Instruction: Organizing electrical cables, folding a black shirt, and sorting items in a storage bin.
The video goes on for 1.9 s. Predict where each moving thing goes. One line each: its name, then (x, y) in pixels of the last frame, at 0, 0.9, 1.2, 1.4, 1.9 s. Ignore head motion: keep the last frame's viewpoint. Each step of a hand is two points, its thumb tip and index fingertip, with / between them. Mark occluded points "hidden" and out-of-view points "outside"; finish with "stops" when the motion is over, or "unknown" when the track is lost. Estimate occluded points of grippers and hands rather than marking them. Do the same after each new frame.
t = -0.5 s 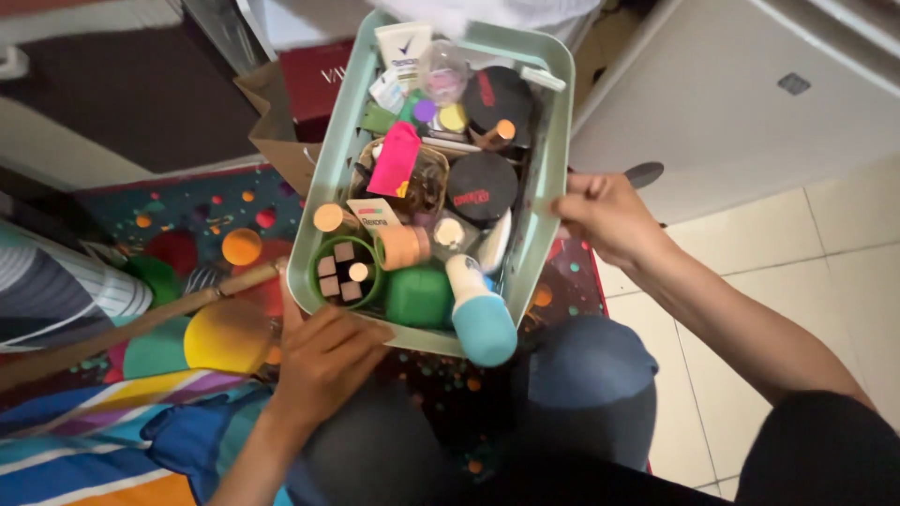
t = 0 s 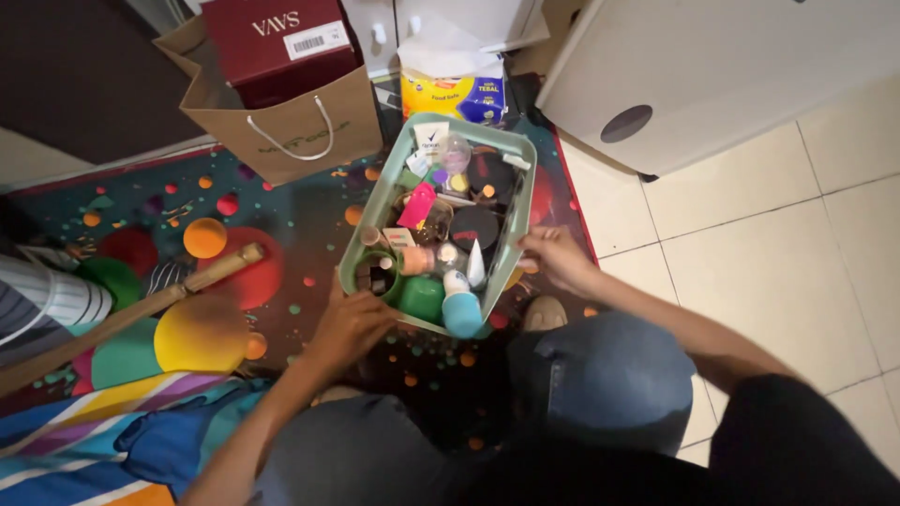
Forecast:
light green plastic bin of cosmetics: (442, 225) (463, 234) (469, 232) (474, 222) (521, 228)
white roll-on bottle with blue cap: (460, 305) (474, 323) (476, 310) (477, 302) (539, 305)
left hand: (394, 322)/(396, 317) (413, 323)/(415, 316) (414, 318)/(413, 317) (418, 312)/(432, 316) (487, 328)/(499, 327)
right hand: (518, 242)/(512, 242) (450, 321)/(457, 294) (481, 355)/(441, 329) (509, 335)/(481, 304) (554, 313)/(529, 285)

